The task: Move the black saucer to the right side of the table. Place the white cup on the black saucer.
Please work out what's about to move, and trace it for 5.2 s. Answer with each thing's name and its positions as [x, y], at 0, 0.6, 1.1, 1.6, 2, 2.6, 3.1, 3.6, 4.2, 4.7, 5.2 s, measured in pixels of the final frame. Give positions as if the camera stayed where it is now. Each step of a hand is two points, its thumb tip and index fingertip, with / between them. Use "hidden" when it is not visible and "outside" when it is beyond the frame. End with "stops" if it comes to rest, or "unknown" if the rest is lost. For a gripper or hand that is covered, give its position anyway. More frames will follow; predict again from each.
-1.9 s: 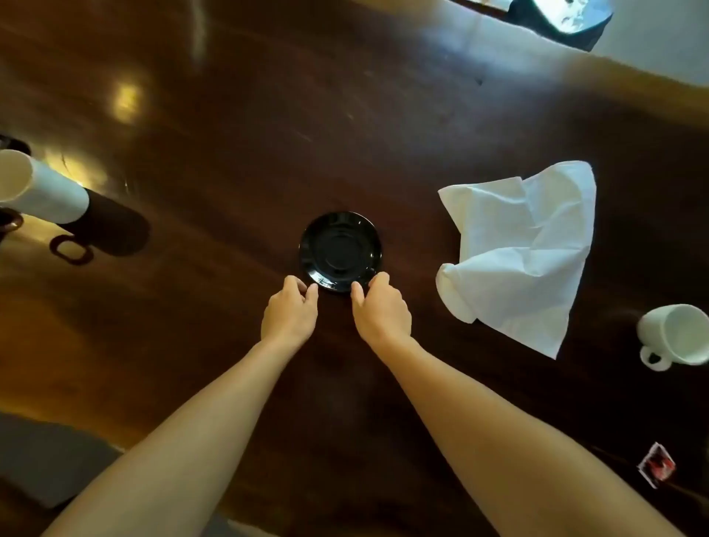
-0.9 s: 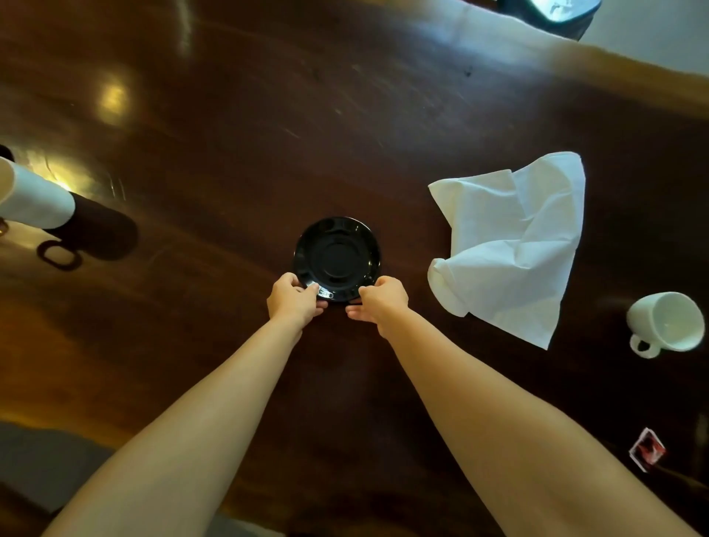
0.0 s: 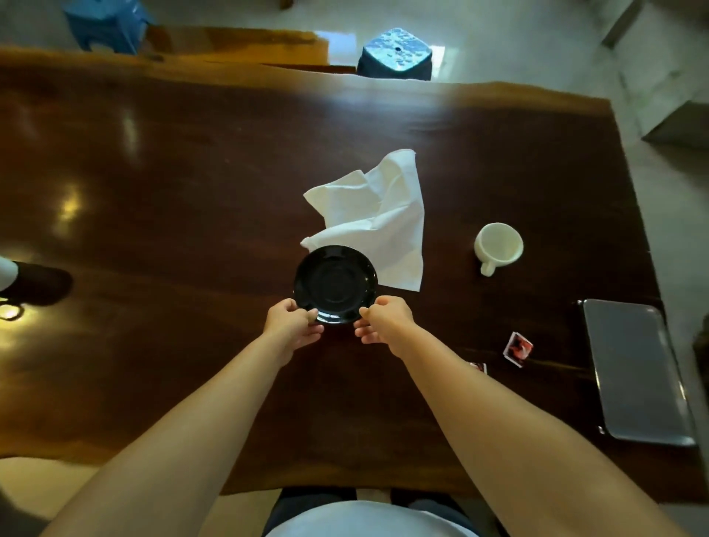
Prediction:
black saucer: [336, 285] [491, 333] [552, 357] [547, 391] [557, 397] [556, 383] [551, 371] [553, 369] [549, 374] stops
left hand: [314, 316]/[309, 310] [469, 366]/[464, 356] [529, 384]/[524, 377] [527, 413]/[518, 401] [538, 416]/[531, 411] [535, 400]/[527, 398] [532, 388]/[526, 387] [535, 383]/[528, 382] [539, 391]/[516, 368] [521, 355]/[517, 356] [495, 331]/[492, 333]
right hand: [363, 312]/[366, 309] [519, 367]/[516, 363] [575, 393]/[569, 388] [571, 426]/[567, 419] [574, 435]/[571, 431] [572, 420]/[570, 419] [571, 406]/[567, 405] [575, 404]/[577, 401] [594, 407]/[586, 410] [596, 367]/[582, 373] [569, 333]/[560, 334]

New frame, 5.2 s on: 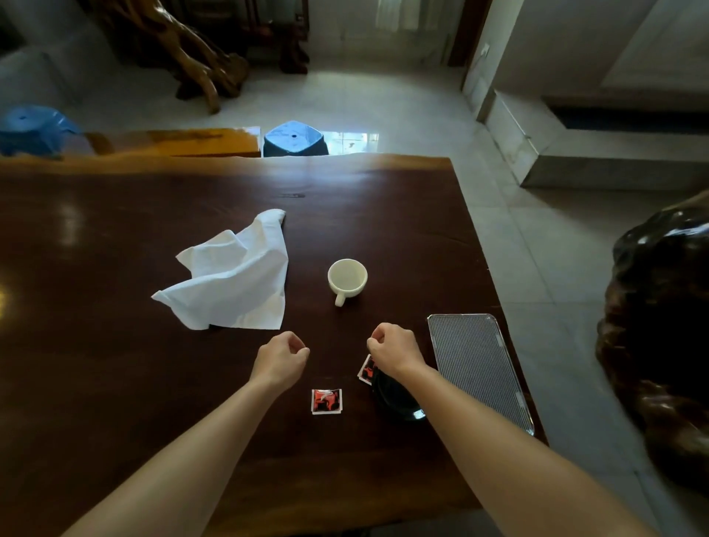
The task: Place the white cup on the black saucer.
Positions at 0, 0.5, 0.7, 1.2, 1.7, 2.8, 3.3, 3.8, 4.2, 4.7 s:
white cup: [348, 278] [348, 278] [348, 278] [348, 278] [348, 278] [347, 283] [353, 298] [390, 341] [410, 367] [413, 386]
left hand: [307, 347]/[305, 350] [305, 307]/[302, 307] [308, 298]/[305, 296] [324, 294]/[324, 292] [335, 293]/[328, 282] [345, 305]/[338, 270] [351, 328]/[341, 284] [395, 371]/[374, 324] [420, 398]/[393, 351] [420, 413]/[398, 370]
right hand: [373, 338]/[371, 342] [362, 305]/[368, 305] [361, 299]/[369, 295] [366, 303]/[373, 298] [360, 304]/[369, 292] [343, 301]/[364, 276] [345, 324]/[369, 286] [389, 372]/[402, 325] [416, 400]/[418, 353] [415, 416]/[419, 369]

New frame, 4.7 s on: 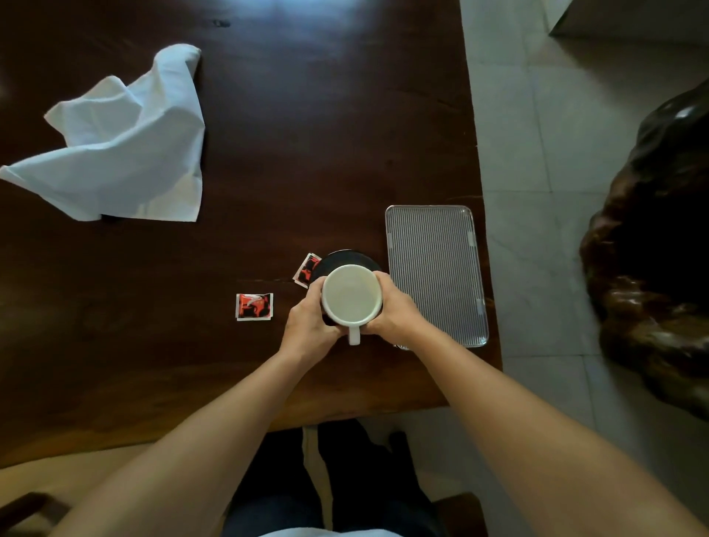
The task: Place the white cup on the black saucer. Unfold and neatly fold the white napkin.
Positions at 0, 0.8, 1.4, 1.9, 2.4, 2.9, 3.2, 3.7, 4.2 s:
left hand: [356, 326]/[335, 277] [353, 320]/[333, 271] [318, 312]/[312, 281] [251, 282]/[255, 275] [147, 293]/[158, 290] [81, 246]/[93, 243] [58, 218]/[68, 206] [48, 206]/[65, 190] [56, 194]/[51, 197]
right hand: [351, 328]/[363, 275] [349, 319]/[366, 268] [394, 309]/[391, 277] [336, 262]/[328, 261] [226, 265]/[214, 274] [169, 225]/[165, 228] [169, 219]/[170, 205] [188, 216]/[185, 213] [188, 224]/[179, 221]

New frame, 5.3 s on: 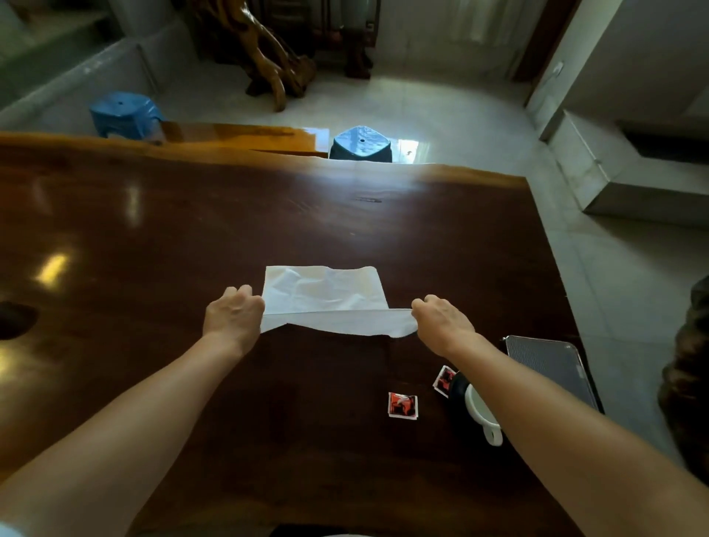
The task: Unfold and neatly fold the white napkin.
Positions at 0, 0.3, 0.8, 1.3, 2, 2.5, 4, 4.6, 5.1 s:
white cloth napkin: [330, 303] [333, 308] [330, 237] [326, 231] [323, 395] [317, 378] [320, 365] [317, 359] [314, 354]
left hand: [242, 315]/[250, 314] [218, 321]/[227, 319] [198, 161]/[210, 165] [153, 197]/[167, 192] [205, 448]/[217, 451] [216, 367]/[217, 374] [228, 342]/[226, 350] [260, 362]/[238, 351] [284, 404]/[270, 376]
right hand: [426, 321]/[417, 317] [442, 305]/[440, 309] [467, 167]/[455, 167] [487, 210]/[471, 213] [451, 418]/[445, 432] [414, 348]/[412, 357] [377, 296]/[383, 307] [356, 327]/[367, 314] [305, 391]/[306, 360]

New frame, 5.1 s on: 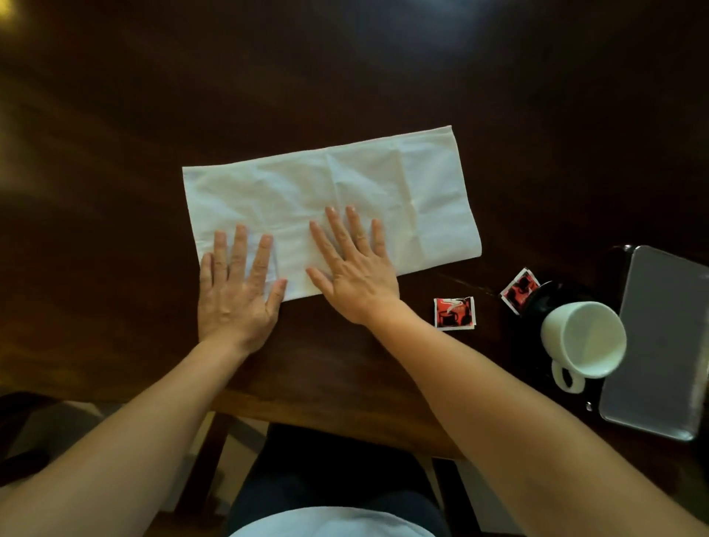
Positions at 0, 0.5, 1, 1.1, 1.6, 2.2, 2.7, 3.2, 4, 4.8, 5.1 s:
white cloth napkin: [332, 210] [332, 215] [337, 216] [338, 217] [336, 216] [336, 218] [334, 219] [334, 222] [327, 214] [337, 225] [336, 222]
left hand: [281, 279]/[263, 235] [281, 279]/[261, 233] [283, 278]/[256, 232] [283, 279]/[257, 232] [283, 282]/[261, 235] [273, 216]/[252, 171] [261, 220]/[233, 173] [264, 224]/[233, 172] [245, 276]/[234, 224] [329, 161]/[342, 165] [327, 158]/[337, 160]
right hand: [314, 267]/[320, 221] [423, 228]/[441, 187] [255, 234]/[253, 192] [267, 225]/[266, 185] [412, 166]/[423, 130] [317, 209]/[315, 172] [431, 175]/[457, 139] [435, 199]/[482, 194] [462, 188]/[491, 169] [350, 277]/[372, 267] [358, 275]/[368, 269]

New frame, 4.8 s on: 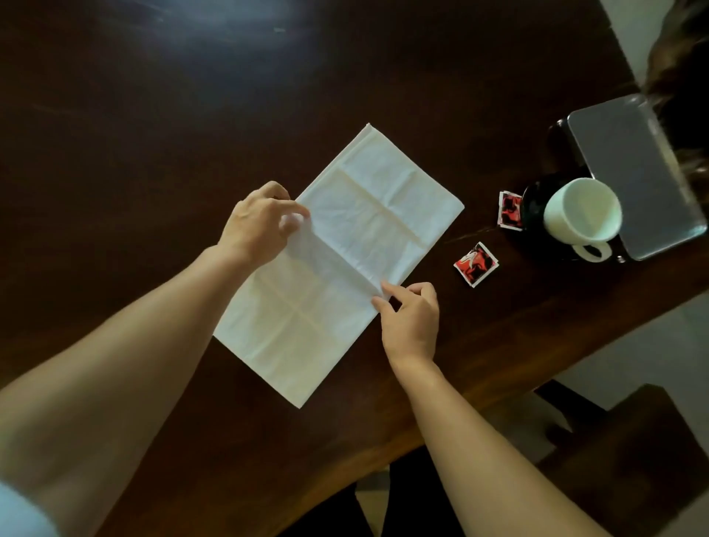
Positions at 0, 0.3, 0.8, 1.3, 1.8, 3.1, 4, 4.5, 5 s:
white cloth napkin: [338, 264] [335, 261] [359, 248] [390, 223] [390, 298] [369, 241] [377, 251] [380, 253] [373, 250]
left hand: [296, 219]/[307, 214] [292, 217]/[300, 213] [298, 212]/[300, 213] [282, 164]/[301, 158] [289, 232]/[295, 227] [324, 301]/[308, 299] [327, 283]/[330, 286] [325, 303]/[322, 300] [319, 316]/[312, 314]
right hand: [378, 297]/[388, 276] [383, 290]/[386, 279] [426, 263]/[425, 258] [496, 212]/[493, 211] [495, 228]/[489, 229] [443, 291]/[444, 289] [436, 302]/[440, 301] [460, 287]/[456, 283] [445, 297]/[447, 297]

